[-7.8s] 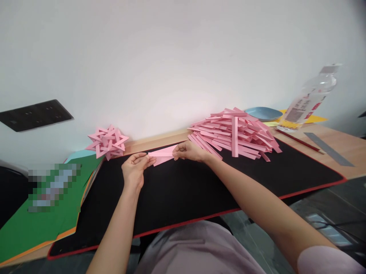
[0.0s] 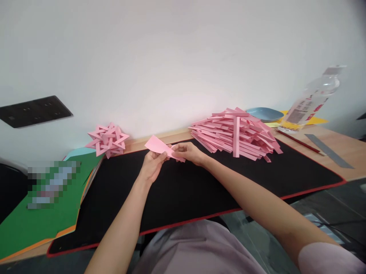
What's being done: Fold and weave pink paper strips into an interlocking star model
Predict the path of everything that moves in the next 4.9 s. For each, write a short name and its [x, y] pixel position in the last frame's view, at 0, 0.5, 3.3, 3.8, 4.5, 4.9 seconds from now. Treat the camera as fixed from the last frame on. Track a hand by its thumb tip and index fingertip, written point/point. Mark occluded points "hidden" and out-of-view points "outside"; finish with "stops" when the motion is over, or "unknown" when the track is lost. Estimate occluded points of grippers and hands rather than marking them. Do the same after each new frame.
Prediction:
wide pink paper strip: [164, 148] [164, 154] [166, 159] [166, 158] [169, 161] [170, 162]
left hand: [168, 152]/[166, 145] [169, 157]/[165, 148] [160, 150]/[163, 149] [167, 154]/[165, 149] stops
right hand: [172, 155]/[172, 153] [168, 161]/[167, 162] [193, 123]/[189, 125] [164, 169]/[164, 156] [167, 165]/[166, 170] [168, 173]/[166, 170]

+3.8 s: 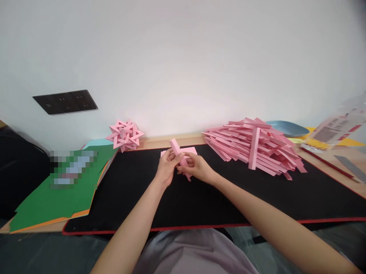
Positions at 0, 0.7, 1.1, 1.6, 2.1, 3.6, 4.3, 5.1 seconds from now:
right hand: [178, 169]/[178, 156] [183, 164]/[180, 169] stops

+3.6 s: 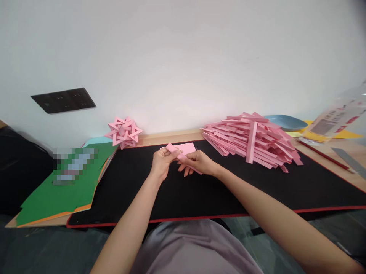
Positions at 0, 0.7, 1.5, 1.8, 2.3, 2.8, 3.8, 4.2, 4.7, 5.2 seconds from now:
wide pink paper strip: [182, 157] [182, 157] [182, 157] [182, 157] [182, 158] [182, 158] [173, 152] stops
left hand: [181, 151]/[179, 150] [176, 147]/[176, 146] [176, 148]/[176, 148] [176, 148]/[175, 149] [175, 147]/[174, 148] [173, 145]/[174, 149] [166, 141]/[166, 145] stops

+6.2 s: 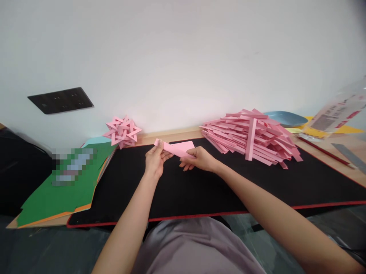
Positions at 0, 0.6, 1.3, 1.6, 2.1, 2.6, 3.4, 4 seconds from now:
wide pink paper strip: [174, 150] [177, 151] [182, 157] [186, 158] [188, 159] [190, 158] [195, 167] [183, 154]
left hand: [163, 140]/[167, 144] [172, 143]/[175, 149] [177, 147]/[177, 155] [181, 148]/[178, 161] [183, 149]/[179, 163] [185, 151]/[182, 164] [186, 150]/[180, 163] [176, 146]/[174, 158]

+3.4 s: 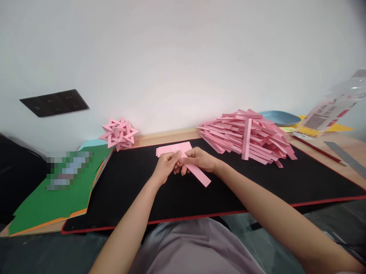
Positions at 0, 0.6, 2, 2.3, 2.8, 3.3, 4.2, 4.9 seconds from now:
wide pink paper strip: [193, 167] [180, 156] [173, 151] [171, 149] [161, 145] [172, 151] [180, 147] [186, 143]
left hand: [183, 151]/[177, 165] [173, 147]/[171, 160] [180, 151]/[178, 163] [179, 151]/[176, 161] [163, 142]/[163, 153] [181, 151]/[180, 160] [174, 149]/[174, 156] [155, 141]/[155, 145]
right hand: [181, 160]/[180, 169] [179, 159]/[180, 165] [179, 157]/[180, 161] [179, 157]/[180, 160] [183, 152]/[184, 156] [180, 154]/[180, 153] [187, 151]/[182, 148] [191, 146]/[190, 148]

